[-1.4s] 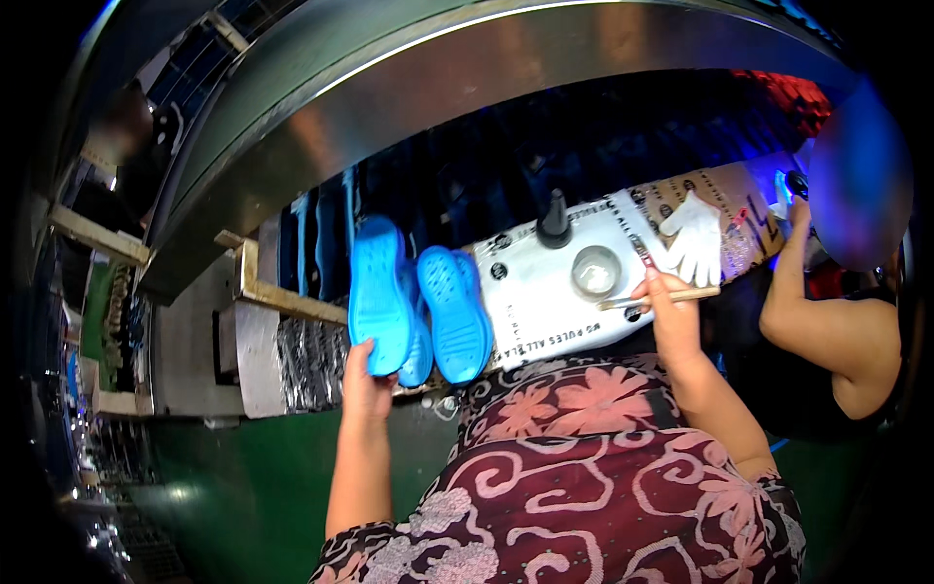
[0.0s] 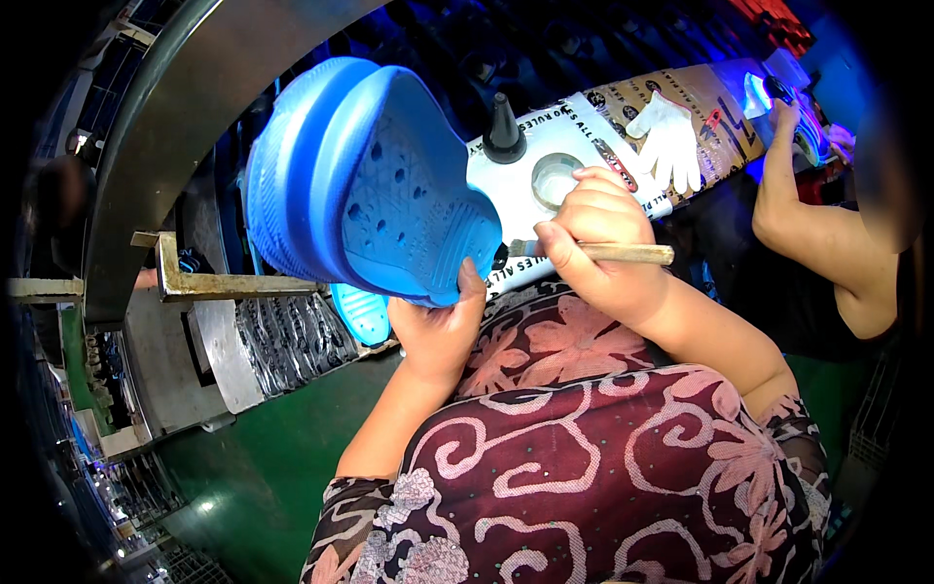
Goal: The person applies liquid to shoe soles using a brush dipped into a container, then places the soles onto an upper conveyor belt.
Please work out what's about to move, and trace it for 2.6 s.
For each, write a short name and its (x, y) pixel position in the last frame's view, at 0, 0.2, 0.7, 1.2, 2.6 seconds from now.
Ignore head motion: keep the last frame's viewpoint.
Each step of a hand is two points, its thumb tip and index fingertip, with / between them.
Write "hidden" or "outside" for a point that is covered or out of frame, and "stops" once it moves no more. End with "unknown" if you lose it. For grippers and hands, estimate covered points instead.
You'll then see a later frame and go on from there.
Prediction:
blue shoe sole with black tread: (372, 187) (375, 191) (403, 205) (549, 268) hidden
wooden-handled brush: (593, 251) (589, 260) (582, 265) hidden (654, 219)
left hand: (470, 262)/(454, 242) (474, 259)/(454, 233) (486, 243)/(466, 204) (483, 253)/(476, 218) (451, 158)/(440, 140)
right hand: (537, 235)/(558, 247) (533, 245)/(554, 254) (525, 249)/(546, 253) (526, 254)/(555, 262) (628, 197)/(624, 221)

